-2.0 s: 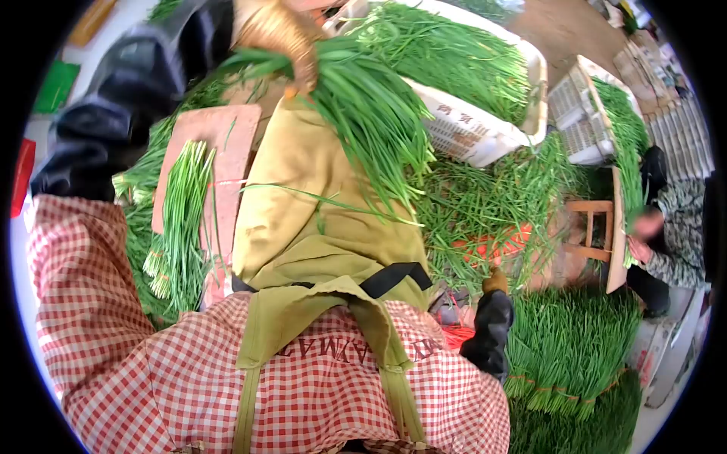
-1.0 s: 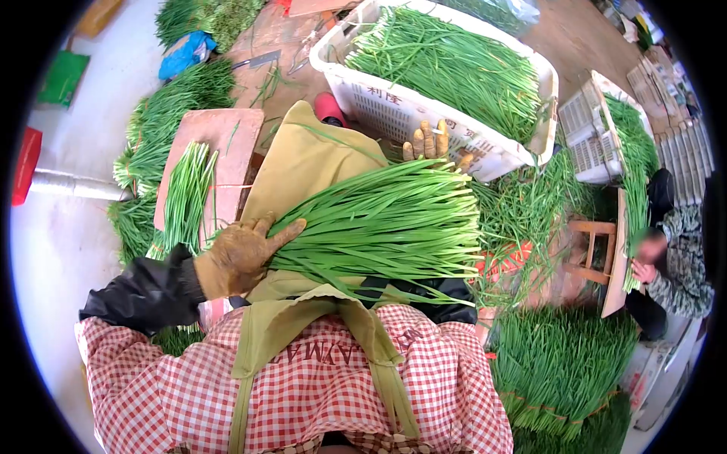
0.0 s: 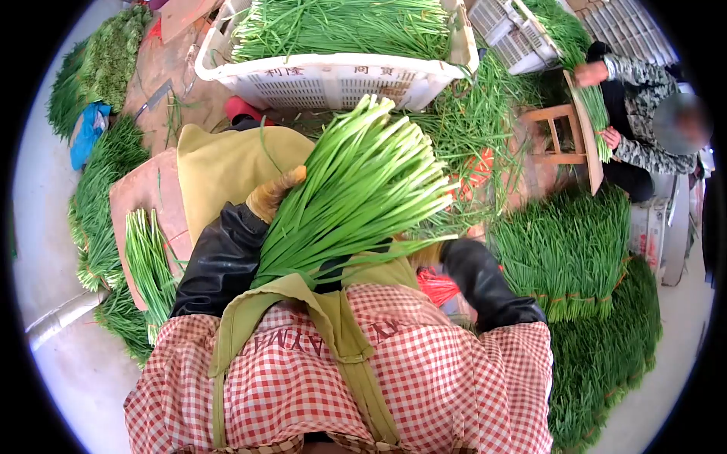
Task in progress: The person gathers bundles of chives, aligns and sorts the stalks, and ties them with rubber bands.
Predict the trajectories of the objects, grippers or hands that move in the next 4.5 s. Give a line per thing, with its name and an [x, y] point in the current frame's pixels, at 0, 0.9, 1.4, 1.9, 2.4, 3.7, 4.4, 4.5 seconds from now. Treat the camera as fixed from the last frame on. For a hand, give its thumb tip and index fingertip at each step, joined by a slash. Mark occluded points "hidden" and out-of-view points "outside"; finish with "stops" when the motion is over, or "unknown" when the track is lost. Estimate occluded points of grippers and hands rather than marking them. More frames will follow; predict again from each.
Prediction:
bunch of green chives: [346, 193] [349, 200] [339, 194] [341, 198] [370, 217] [539, 128] [86, 347] [101, 354]
left hand: [297, 171]/[329, 177] [302, 181]/[338, 179] [302, 180]/[329, 179] [295, 178]/[317, 182] [358, 187]/[371, 188] [311, 129]/[249, 81] unknown
right hand: [420, 207]/[415, 185] [492, 186]/[486, 203] [471, 163]/[476, 134] [523, 179]/[528, 178] [472, 181]/[429, 139] [639, 71]/[635, 64] unknown

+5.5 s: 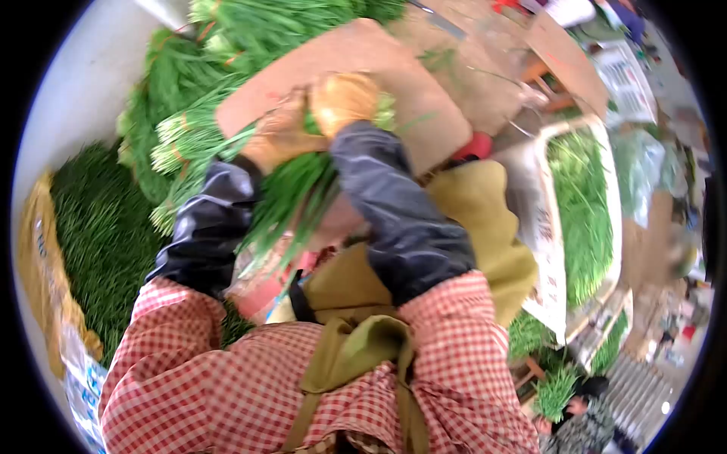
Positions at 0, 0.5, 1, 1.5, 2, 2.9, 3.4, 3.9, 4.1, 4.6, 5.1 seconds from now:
bunch of green chives: [312, 165] [324, 179] [345, 123] stops
bunch of green chives: hidden hidden hidden [559, 282] [570, 284] [579, 269] [613, 293] [622, 250] [624, 261] [612, 289] outside
left hand: [323, 143]/[301, 91] [347, 143]/[317, 103] [421, 125]/[439, 72] [542, 282]/[559, 269] [560, 277]/[566, 268] [581, 283]/[582, 262] [593, 303]/[621, 274] [595, 246]/[598, 236] [594, 280]/[608, 263] [573, 242]/[593, 213] [602, 395]/[598, 374]
right hand: [313, 84]/[328, 95] [534, 211]/[534, 202] [574, 325]/[568, 324] [578, 331]/[570, 329] [583, 345]/[581, 335] [590, 311]/[581, 299] [631, 315]/[630, 286] [630, 280]/[647, 259] [630, 264]/[642, 269] [651, 321]/[652, 323] outside

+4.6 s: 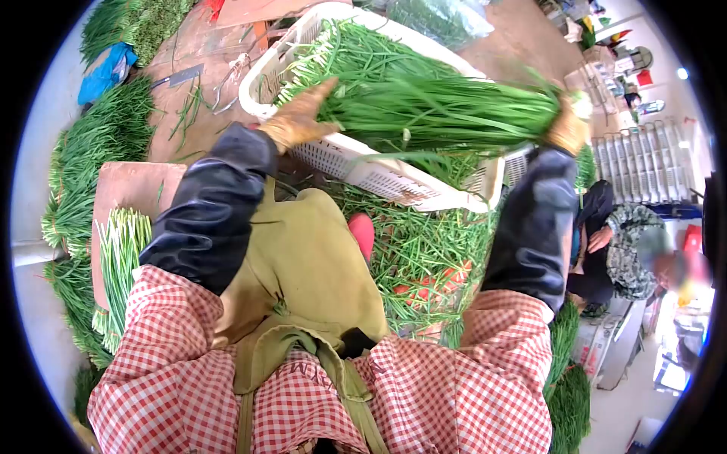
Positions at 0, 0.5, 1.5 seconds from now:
bunch of green chives: [449, 111] [528, 396] [422, 352]
left hand: [337, 127]/[335, 80] [510, 274]/[510, 227] [420, 312]/[415, 331]
right hand: [557, 87]/[565, 88] [656, 377]/[670, 337] [412, 320]/[400, 332]

